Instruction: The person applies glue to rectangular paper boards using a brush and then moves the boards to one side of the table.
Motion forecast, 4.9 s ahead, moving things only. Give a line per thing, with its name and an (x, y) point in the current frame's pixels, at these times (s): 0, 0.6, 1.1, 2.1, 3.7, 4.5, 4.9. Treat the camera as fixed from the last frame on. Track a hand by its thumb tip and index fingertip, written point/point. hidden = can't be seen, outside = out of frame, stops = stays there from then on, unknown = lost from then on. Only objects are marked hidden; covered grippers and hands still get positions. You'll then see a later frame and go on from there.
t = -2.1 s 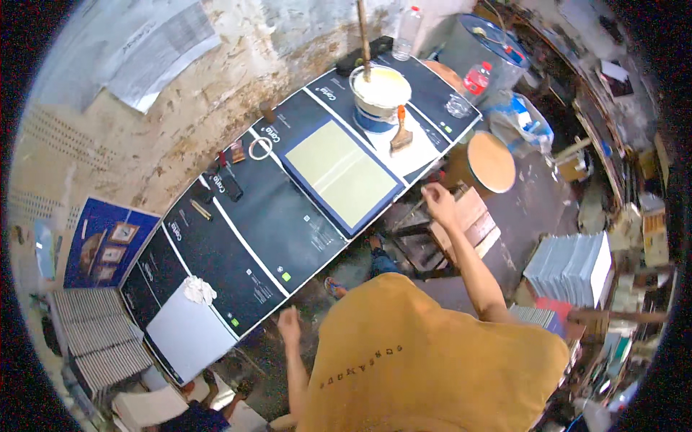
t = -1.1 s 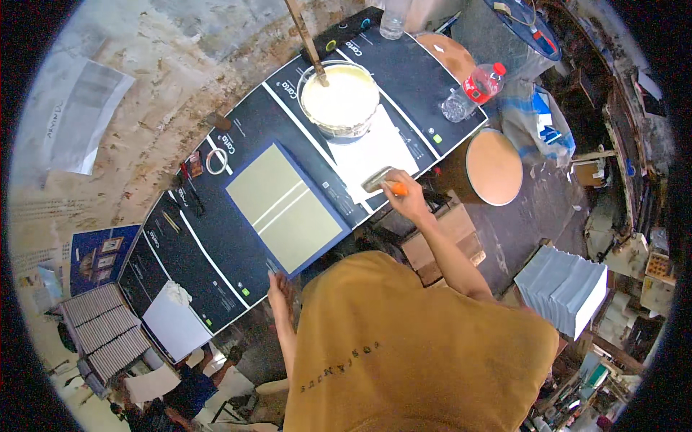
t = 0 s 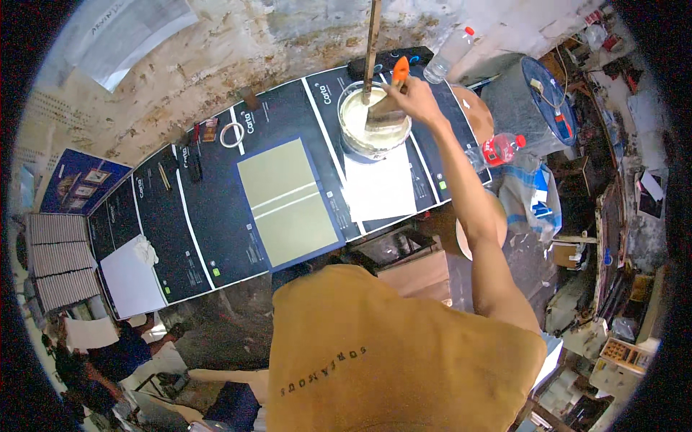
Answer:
wide brush with orange-tipped handle: (391, 97) (368, 92) (290, 156) (424, 99) (343, 163) (274, 118) (231, 147)
left hand: (277, 310)/(274, 312) (257, 271)/(241, 261) (289, 269)/(268, 234) (286, 268)/(269, 234) (289, 266)/(265, 232) stops
right hand: (382, 90)/(396, 95) (359, 93)/(368, 83) (288, 154)/(300, 146) (424, 93)/(428, 102) (343, 157)/(350, 149) (269, 130)/(275, 123) (233, 155)/(240, 147)

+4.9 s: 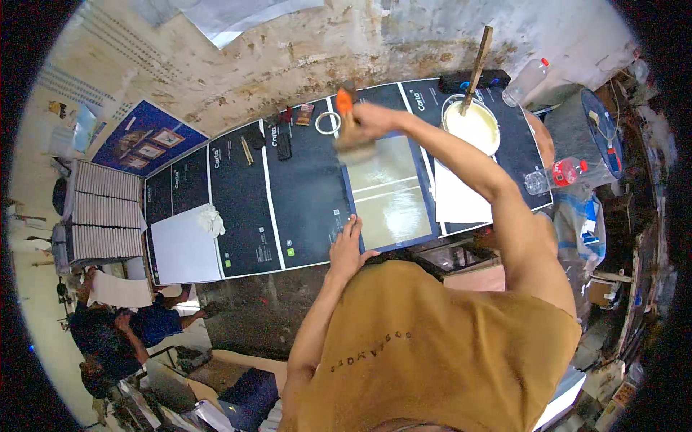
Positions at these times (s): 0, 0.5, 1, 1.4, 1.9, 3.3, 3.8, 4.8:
wide brush with orange-tipped handle: (350, 127) (373, 118) (408, 130) (421, 180) (426, 229) (370, 138) (366, 135) (397, 166)
right hand: (348, 136)/(353, 131) (370, 130)/(376, 124) (401, 131)/(405, 129) (417, 176)/(422, 177) (419, 221)/(427, 237) (367, 147)/(372, 140) (368, 148)/(371, 141) (391, 178)/(395, 171)

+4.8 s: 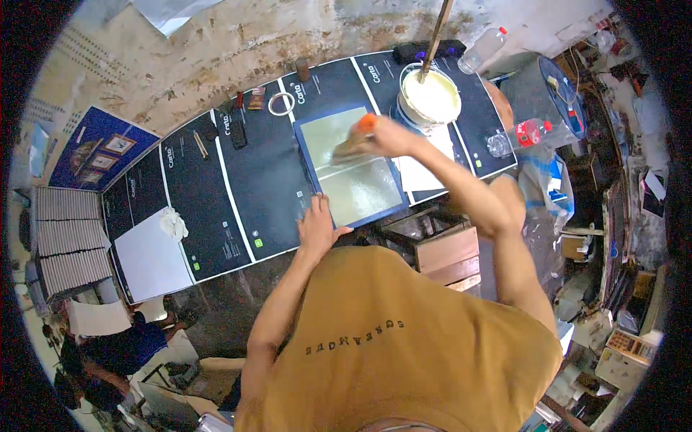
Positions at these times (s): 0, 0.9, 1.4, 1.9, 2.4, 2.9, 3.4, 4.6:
wide brush with orange-tipped handle: (357, 138) (455, 87) (338, 165) (306, 175) (333, 235) (350, 231) (350, 207) (375, 185)
left hand: (350, 230)/(324, 198) (346, 223)/(326, 196) (341, 111)/(328, 129) (358, 110)/(340, 119) (353, 116)/(333, 121) (352, 122)/(332, 121) stops
right hand: (352, 150)/(355, 143) (449, 90)/(452, 84) (340, 167)/(334, 161) (310, 175)/(302, 166) (336, 234)/(322, 224) (350, 236)/(338, 219) (351, 207)/(337, 190) (377, 193)/(368, 185)

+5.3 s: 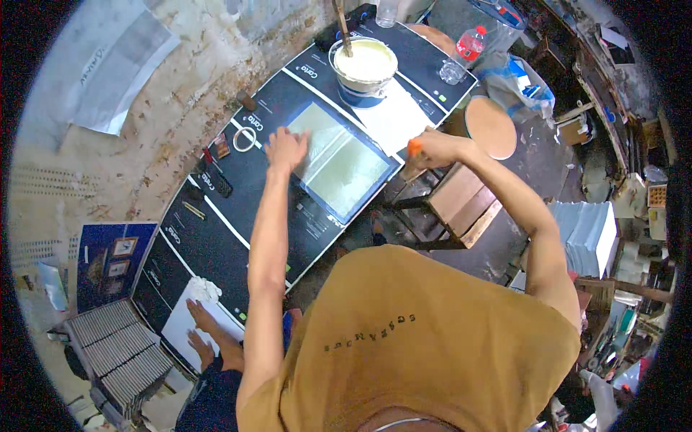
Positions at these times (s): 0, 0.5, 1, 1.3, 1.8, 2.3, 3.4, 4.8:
wide brush with orange-tipped handle: (415, 158) (409, 123) (315, 99) (288, 100) (257, 129) (296, 163) (316, 140) (324, 106)
left hand: (309, 135)/(291, 132) (353, 207)/(340, 196) (353, 208)/(341, 201) (352, 215)/(342, 206) (347, 215)/(342, 205) (352, 219)/(342, 206) (345, 202)/(324, 190) (368, 195)/(352, 190)
right hand: (417, 169)/(411, 162) (393, 123)/(403, 129) (310, 108)/(315, 102) (288, 106)/(285, 106) (254, 140)/(265, 125) (299, 165)/(294, 157) (309, 148)/(315, 142) (328, 114)/(324, 110)

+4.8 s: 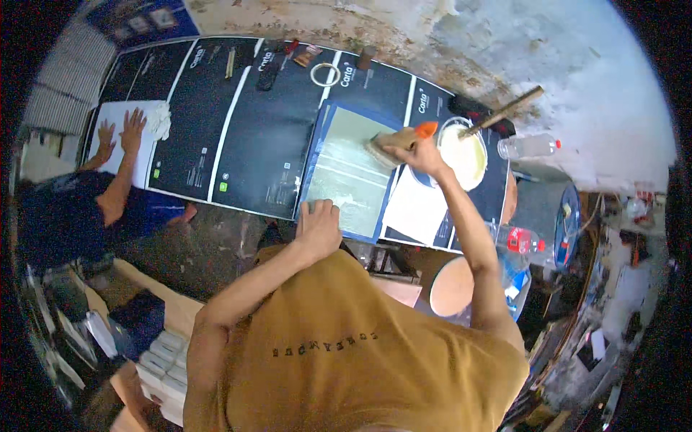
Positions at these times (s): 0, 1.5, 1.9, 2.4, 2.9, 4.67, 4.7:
wide brush with orange-tipped handle: (399, 140) (440, 202) (411, 178) (381, 168) (372, 176) (460, 263) (462, 260)
blue-edged paper board: (354, 171) (354, 171) (354, 171) (354, 171) (342, 168) (355, 158) (344, 153)
left hand: (337, 230)/(333, 212) (320, 157)/(298, 130) (314, 124)/(304, 129) (299, 195)/(280, 200) (311, 153)/(289, 118) (330, 146)/(304, 112) (314, 140)/(290, 107)
right hand: (394, 148)/(395, 142) (433, 204)/(430, 196) (400, 168)/(408, 168) (371, 158)/(382, 163) (367, 169)/(371, 178) (469, 267)/(467, 254) (468, 269)/(468, 256)

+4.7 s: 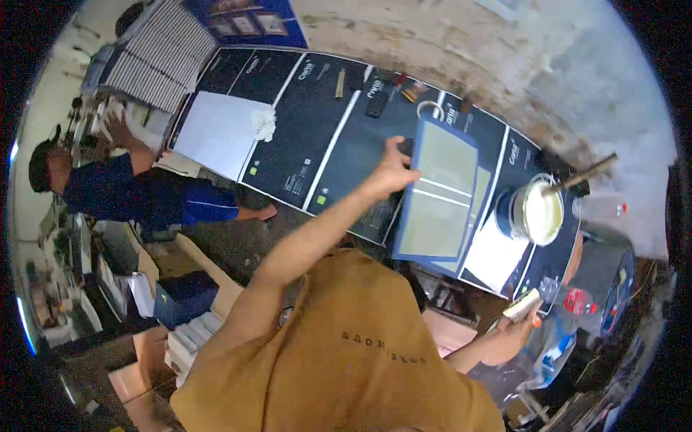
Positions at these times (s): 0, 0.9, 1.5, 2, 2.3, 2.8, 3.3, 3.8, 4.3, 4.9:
wide brush with orange-tipped handle: (524, 309) (517, 337) (502, 336) (523, 341) (569, 285) (546, 205) (549, 196) (501, 176) (509, 241) (456, 248)
blue-edged paper board: (441, 191) (326, 171) (320, 167) (288, 157) (277, 155) (224, 139) stops
crumpled white rag: (264, 121) (257, 117) (218, 96) stops
left hand: (421, 176)/(400, 140) (268, 122)/(269, 123) (352, 191)/(357, 162) (314, 171)/(313, 159) (302, 172)/(296, 173) (296, 235)/(298, 239) (315, 211)/(316, 212) (401, 255)/(414, 209) stops
right hand: (528, 318)/(530, 306) (524, 341)/(529, 328) (508, 340)/(511, 325) (527, 340)/(523, 334) (570, 287)/(569, 283) (547, 202)/(550, 209) (546, 185)/(549, 193) (497, 177)/(506, 163) (508, 228)/(508, 231) (453, 239)/(451, 252)

